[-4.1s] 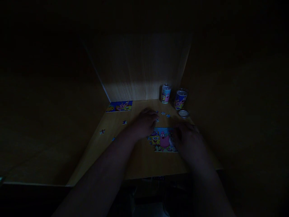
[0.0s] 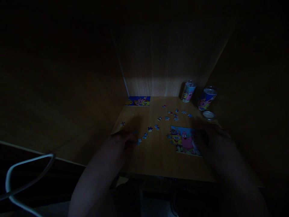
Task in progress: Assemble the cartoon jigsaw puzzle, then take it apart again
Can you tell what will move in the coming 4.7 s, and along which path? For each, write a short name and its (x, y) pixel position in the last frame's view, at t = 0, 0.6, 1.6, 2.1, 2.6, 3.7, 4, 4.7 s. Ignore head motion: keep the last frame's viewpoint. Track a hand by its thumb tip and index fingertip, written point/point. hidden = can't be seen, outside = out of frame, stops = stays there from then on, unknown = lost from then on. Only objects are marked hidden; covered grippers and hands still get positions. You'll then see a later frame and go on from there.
partly assembled cartoon jigsaw puzzle: (186, 140) (186, 140) (186, 140) (186, 140) (183, 139) (180, 143) stops
blue jigsaw piece: (140, 141) (144, 147) (169, 140) (150, 128) hidden hidden hidden hidden
blue and purple jigsaw piece: (157, 128) (157, 128) (157, 128) (157, 128) hidden (159, 134) (160, 133) (166, 136)
left hand: (130, 144)/(137, 146) (138, 150)/(141, 154) (166, 141)/(169, 145) (144, 129)/(146, 130) (155, 135)/(164, 131) (158, 136)/(160, 135) (157, 134)/(162, 134) (160, 138)/(166, 137)
right hand: (197, 133)/(196, 132) (197, 133)/(197, 133) (197, 132)/(196, 132) (198, 131)/(195, 130) (189, 135)/(187, 136) (187, 137)/(184, 138) stops

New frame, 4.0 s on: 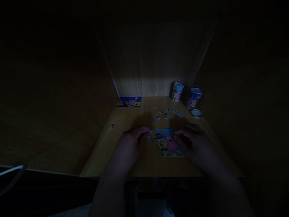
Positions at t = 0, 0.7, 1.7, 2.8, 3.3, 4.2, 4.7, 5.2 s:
blue jigsaw piece: hidden hidden hidden hidden hidden (140, 129) (141, 130) (145, 134)
blue and purple jigsaw piece: (150, 134) (155, 136) (154, 137) (155, 136) (156, 136) hidden hidden hidden
left hand: (147, 135)/(152, 135) (151, 138)/(156, 138) (151, 138)/(157, 137) (153, 139)/(158, 136) (148, 140)/(160, 141) (123, 125)/(127, 121) (135, 129)/(140, 127) (141, 135)/(145, 136)

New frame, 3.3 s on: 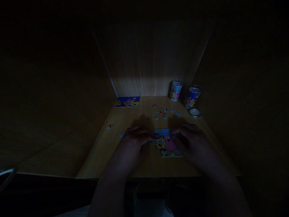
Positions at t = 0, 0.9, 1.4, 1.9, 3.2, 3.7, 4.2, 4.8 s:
blue jigsaw piece: hidden (139, 130) (139, 130) (143, 134) stops
left hand: (146, 141)/(158, 141) (121, 126)/(125, 121) (133, 130)/(138, 128) (139, 135)/(143, 136) (131, 131)/(138, 127) (120, 129)/(124, 125) (112, 127)/(114, 127) (132, 135)/(134, 134)

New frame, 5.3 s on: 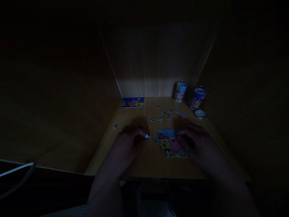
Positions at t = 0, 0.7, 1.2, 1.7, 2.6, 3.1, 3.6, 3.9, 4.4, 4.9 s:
blue jigsaw piece: (147, 137) (150, 134) (152, 137) (145, 133) stops
multicolored jigsaw piece: (153, 119) (153, 119) (153, 119) (153, 119) (153, 119) (153, 119) (153, 119) (152, 126) (150, 139) (149, 143)
left hand: (144, 140)/(147, 138) (146, 137)/(148, 136) (148, 138)/(151, 136) (143, 134)/(145, 133) unknown
right hand: (180, 137)/(177, 138) (180, 137)/(177, 137) (180, 137)/(177, 137) (180, 137)/(177, 137) (182, 134)/(185, 141) (183, 133)/(185, 144) (184, 131)/(186, 141) (183, 132)/(184, 141) (181, 134)/(183, 140) (181, 134)/(182, 139)

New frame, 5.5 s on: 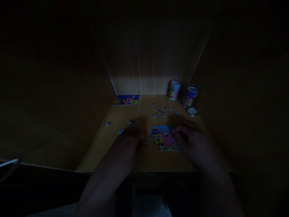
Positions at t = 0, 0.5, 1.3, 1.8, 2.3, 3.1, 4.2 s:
partly assembled cartoon jigsaw puzzle: (167, 138) (167, 138) (167, 138) (173, 135) stops
multicolored jigsaw piece: (145, 143) (156, 144) (160, 146) hidden hidden hidden hidden
light blue jigsaw piece: (155, 116) (155, 116) (155, 116) (155, 116) (154, 124) (152, 140) (157, 145)
left hand: (143, 146)/(146, 145) (154, 149)/(160, 147) (157, 153)/(162, 157) (165, 144)/(168, 144) (159, 125)/(165, 118) (143, 138)/(146, 138) (156, 147)/(158, 145)
right hand: (174, 131)/(174, 135) (174, 131)/(174, 136) (174, 131)/(174, 136) (179, 127)/(181, 131) (178, 129)/(180, 131) (177, 129)/(178, 131) (176, 130)/(178, 131)

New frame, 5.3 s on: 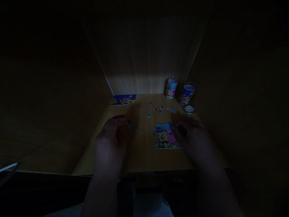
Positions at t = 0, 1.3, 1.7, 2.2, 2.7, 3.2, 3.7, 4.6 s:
blue jigsaw piece: (135, 128) (137, 129) (149, 135) (155, 135) (156, 136) (141, 131) hidden hidden
left hand: (120, 131)/(128, 120) (135, 131)/(136, 129) (145, 137)/(148, 138) (153, 138)/(157, 138) (154, 138)/(158, 139) (137, 130)/(140, 129) (144, 131)/(146, 125) (154, 133)/(151, 119)

